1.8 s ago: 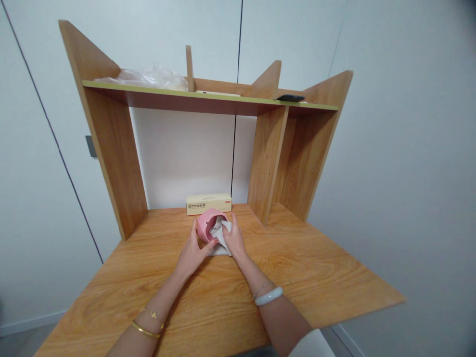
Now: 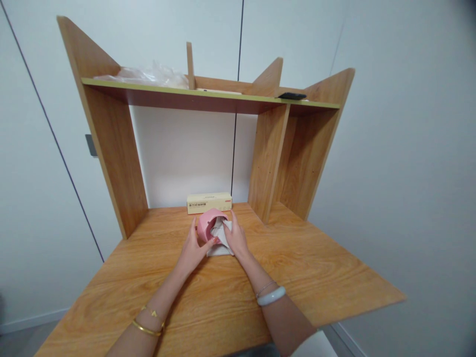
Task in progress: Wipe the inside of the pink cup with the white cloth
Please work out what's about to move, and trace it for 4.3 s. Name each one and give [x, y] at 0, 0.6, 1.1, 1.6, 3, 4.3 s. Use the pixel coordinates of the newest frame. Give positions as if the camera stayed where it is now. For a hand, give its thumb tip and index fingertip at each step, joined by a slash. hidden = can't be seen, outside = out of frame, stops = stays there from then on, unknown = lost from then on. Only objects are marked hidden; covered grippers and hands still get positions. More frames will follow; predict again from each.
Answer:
left hand: [215, 239]/[197, 216] [210, 244]/[200, 219] [215, 239]/[199, 218] [208, 241]/[200, 220] [209, 237]/[200, 218] [218, 241]/[205, 223]

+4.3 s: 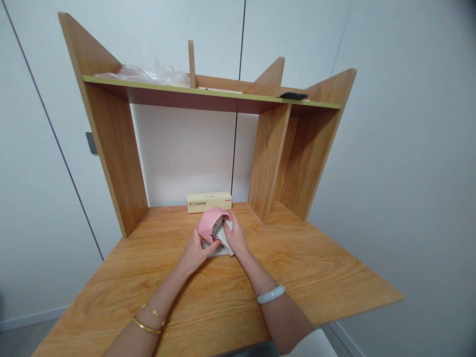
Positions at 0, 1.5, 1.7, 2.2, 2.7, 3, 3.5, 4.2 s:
left hand: [218, 240]/[205, 222] [214, 243]/[199, 219] [214, 244]/[200, 219] [212, 237]/[197, 216] [207, 240]/[202, 216] [207, 241]/[203, 217] unknown

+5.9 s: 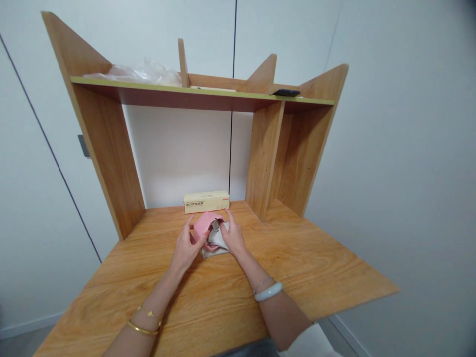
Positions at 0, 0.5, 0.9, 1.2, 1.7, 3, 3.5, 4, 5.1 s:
pink cup: [206, 228] [204, 228] [204, 235] [204, 233] [205, 226] [183, 221] [199, 219] [238, 210] [248, 221]
left hand: [206, 234]/[194, 215] [207, 238]/[195, 217] [205, 240]/[197, 220] [206, 236]/[197, 218] [209, 237]/[196, 217] [177, 222]/[177, 227] unknown
right hand: [221, 224]/[225, 210] [218, 227]/[224, 211] [217, 227]/[222, 209] [219, 227]/[222, 211] [220, 225]/[225, 211] [217, 212]/[217, 211] [214, 219]/[209, 210] [250, 209]/[246, 212] [231, 224]/[219, 220]

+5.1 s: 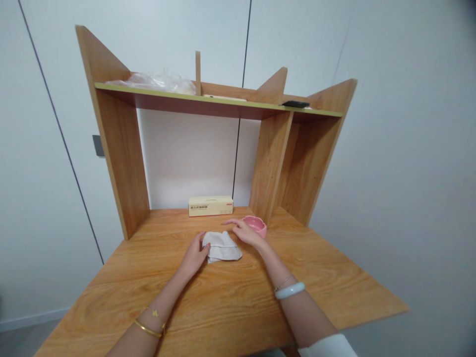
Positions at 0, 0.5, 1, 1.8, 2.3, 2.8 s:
white cloth: [222, 247] [222, 249] [225, 249] [240, 254] [241, 255] [264, 250]
left hand: [209, 245]/[207, 233] [209, 248]/[209, 233] [207, 244]/[208, 233] [222, 254]/[224, 238] [215, 257]/[225, 252] [220, 259]/[228, 258]
right hand: [235, 229]/[224, 225] [233, 241]/[229, 239] [237, 237]/[240, 242] [246, 248]/[251, 252] [252, 254]/[260, 256] [272, 245]/[274, 234]

